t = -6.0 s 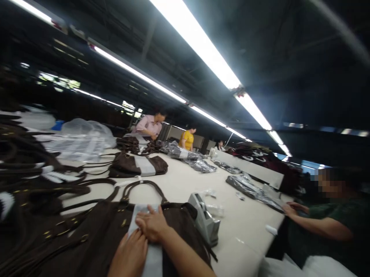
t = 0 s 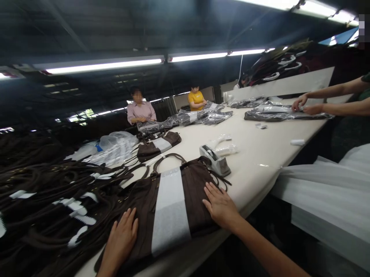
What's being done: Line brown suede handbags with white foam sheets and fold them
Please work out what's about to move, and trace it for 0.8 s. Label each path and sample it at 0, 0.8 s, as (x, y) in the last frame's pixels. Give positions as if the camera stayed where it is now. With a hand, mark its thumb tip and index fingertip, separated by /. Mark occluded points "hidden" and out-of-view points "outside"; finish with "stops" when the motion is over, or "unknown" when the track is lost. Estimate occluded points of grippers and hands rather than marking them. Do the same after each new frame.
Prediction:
left hand: (135, 222)/(135, 210) (132, 228)/(129, 217)
right hand: (204, 199)/(204, 187) (170, 205)/(173, 189)

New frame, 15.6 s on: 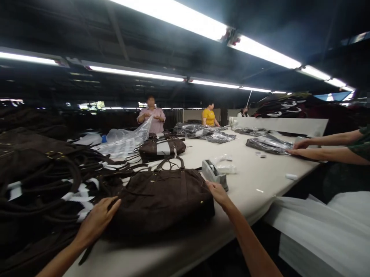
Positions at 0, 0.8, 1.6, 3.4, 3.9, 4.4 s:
brown suede handbag: (162, 202) (151, 221) (152, 216) (143, 207) (148, 208) (151, 213)
left hand: (121, 201)/(119, 200) (89, 241)/(84, 244) (121, 229)/(126, 226) unknown

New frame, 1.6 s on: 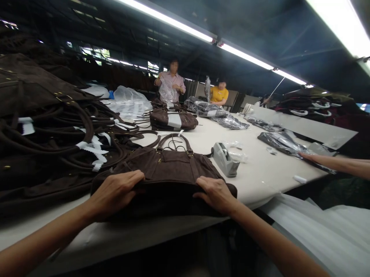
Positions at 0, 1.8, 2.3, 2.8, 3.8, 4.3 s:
brown suede handbag: (166, 183) (158, 173) (161, 174) (162, 179) (168, 179) (158, 179)
right hand: (194, 195)/(197, 189) (189, 186)/(187, 177) (196, 192)/(200, 176) (208, 186)/(218, 179) (209, 178)/(214, 176) (208, 176)/(213, 176)

